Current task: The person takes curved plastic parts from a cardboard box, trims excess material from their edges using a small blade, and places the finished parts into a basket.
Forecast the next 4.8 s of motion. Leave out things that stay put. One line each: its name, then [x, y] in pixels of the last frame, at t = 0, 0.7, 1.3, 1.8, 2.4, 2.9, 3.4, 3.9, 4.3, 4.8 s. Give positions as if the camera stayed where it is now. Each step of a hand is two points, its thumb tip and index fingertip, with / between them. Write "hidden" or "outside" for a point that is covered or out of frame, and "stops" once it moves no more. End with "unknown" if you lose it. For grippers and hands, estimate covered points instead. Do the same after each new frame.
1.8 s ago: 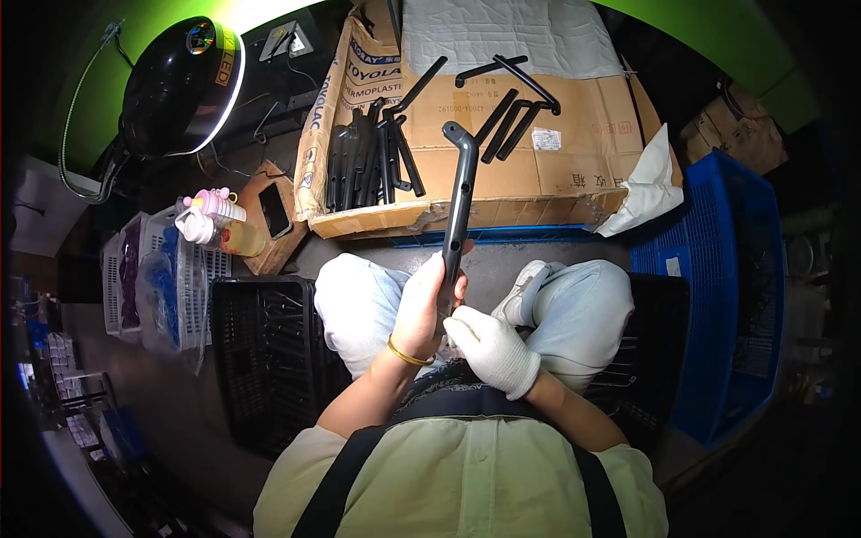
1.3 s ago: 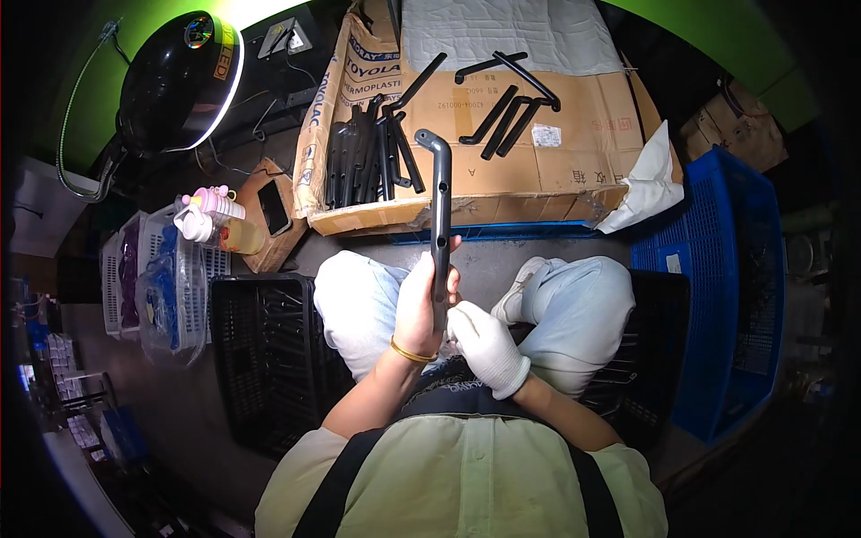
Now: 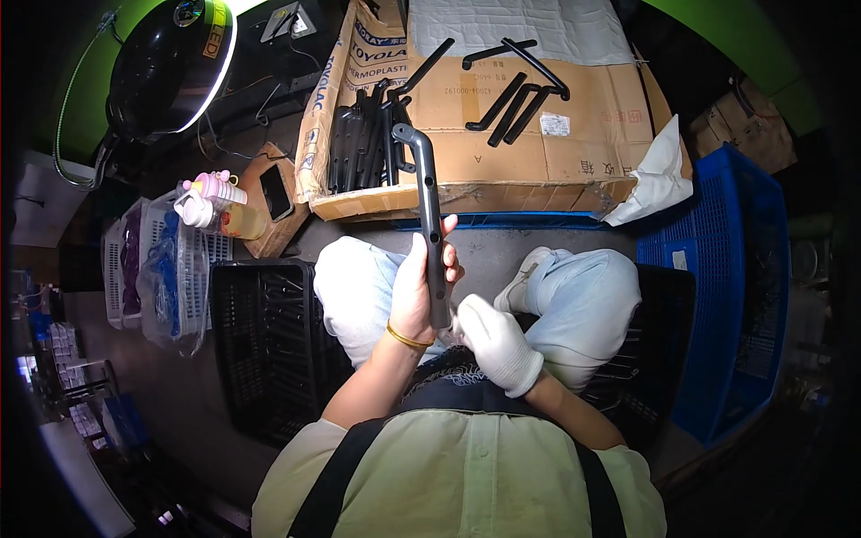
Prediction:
curved black plastic handle: [430, 222] [440, 217] [430, 223] [428, 218] [461, 231] [464, 239] [479, 291] [432, 344] [442, 325] [441, 326]
small trimming blade: [453, 311] [450, 312] [465, 308] [468, 299] [461, 291] [460, 298] [561, 217] [478, 286] [471, 291] [543, 248]
left hand: [416, 234]/[454, 222] [429, 238]/[461, 229] [421, 239]/[450, 225] [420, 240]/[437, 221] [443, 257]/[453, 231] [449, 266]/[453, 239] [458, 305]/[483, 298] [456, 292]/[470, 281] [463, 299]/[475, 289] [454, 315]/[467, 309]
right hand: [457, 315]/[460, 319] [450, 325]/[453, 325] [451, 311]/[460, 304] [473, 308]/[470, 311] [464, 305]/[470, 305] [464, 310]/[465, 310] [535, 234]/[528, 231] [487, 298]/[484, 299] [479, 307]/[479, 307] [534, 261]/[529, 274]

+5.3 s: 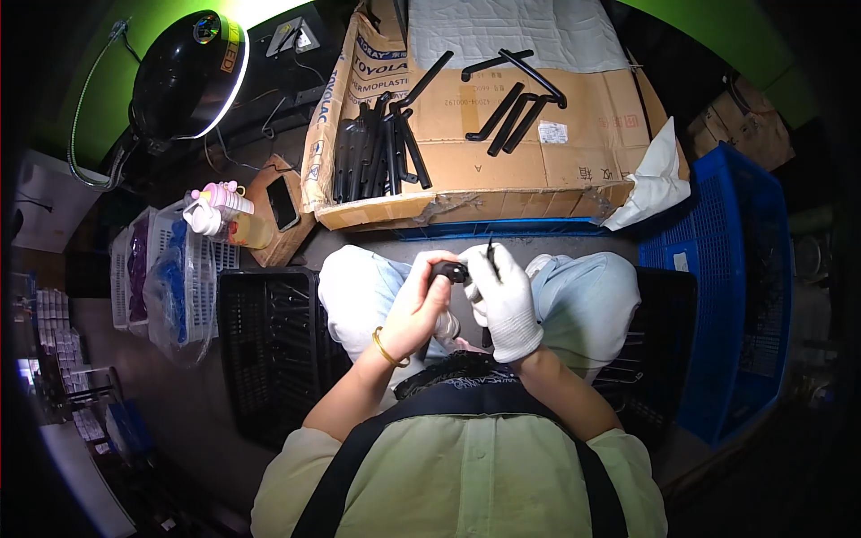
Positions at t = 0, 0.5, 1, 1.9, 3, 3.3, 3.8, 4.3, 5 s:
curved black plastic handle: [437, 289] [421, 287] [420, 288] [425, 294] [285, 390] hidden hidden hidden hidden
curved black plastic handle: hidden hidden hidden hidden hidden hidden hidden [350, 145] [423, 226]
small trimming blade: [491, 256] [442, 287] [443, 295] [464, 273] [457, 324] [457, 324] [479, 321] [464, 294] [429, 315]
left hand: [446, 279]/[451, 267] [427, 292]/[430, 288] [436, 300]/[431, 293] [374, 285]/[398, 282] [291, 387]/[287, 385] [291, 378]/[274, 381] [355, 180]/[346, 169] [351, 166]/[366, 167] [406, 248]/[445, 238]
right hand: [473, 263]/[465, 266] [451, 305]/[449, 305] [448, 314]/[446, 324] [444, 282]/[447, 279] [444, 332]/[446, 330] [443, 331]/[450, 325] [475, 327]/[486, 322] [472, 300]/[468, 305] [437, 330]/[439, 328]

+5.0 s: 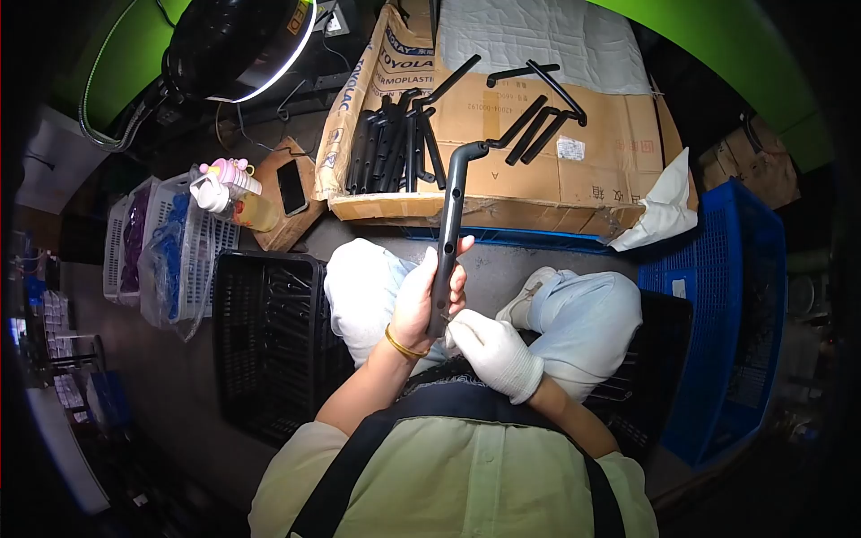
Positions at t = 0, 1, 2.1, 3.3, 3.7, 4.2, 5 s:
curved black plastic handle: [449, 229] [450, 236] [439, 242] [456, 260] [494, 307] [434, 357] [420, 367]
small trimming blade: [447, 319] [445, 324] [453, 318] [454, 328] [544, 247] [487, 304] [518, 273]
left hand: [431, 248]/[469, 243] [432, 254]/[469, 251] [424, 243]/[452, 228] [444, 257]/[476, 247] [470, 324]/[486, 317] [468, 302]/[476, 297] [465, 307]/[475, 305]
right hand: [454, 334]/[455, 333] [449, 338]/[447, 337] [460, 334]/[457, 336] [459, 336]/[455, 339] [524, 247]/[522, 241] [500, 310]/[495, 315] [522, 287]/[513, 296]

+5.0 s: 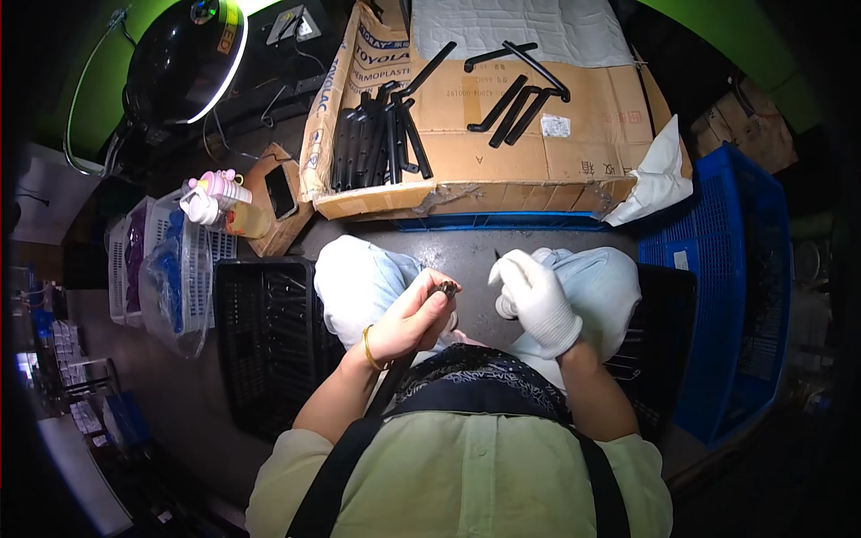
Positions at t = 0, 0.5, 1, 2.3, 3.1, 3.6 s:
curved black plastic handle: [404, 358] [435, 271] [428, 284] [423, 288] [404, 293] [545, 217]
small trimming blade: [498, 256] [489, 255] [457, 284] [457, 278] hidden hidden
left hand: [444, 294]/[456, 291] [444, 268]/[445, 252] [432, 284]/[441, 285] [419, 294]/[432, 292] [349, 249]/[389, 244] [420, 280]/[440, 275]
right hand: [503, 269]/[496, 280] [459, 270]/[462, 256] [467, 293]/[464, 299] [446, 280]/[445, 282] [425, 357]/[452, 349] [533, 280]/[537, 288]

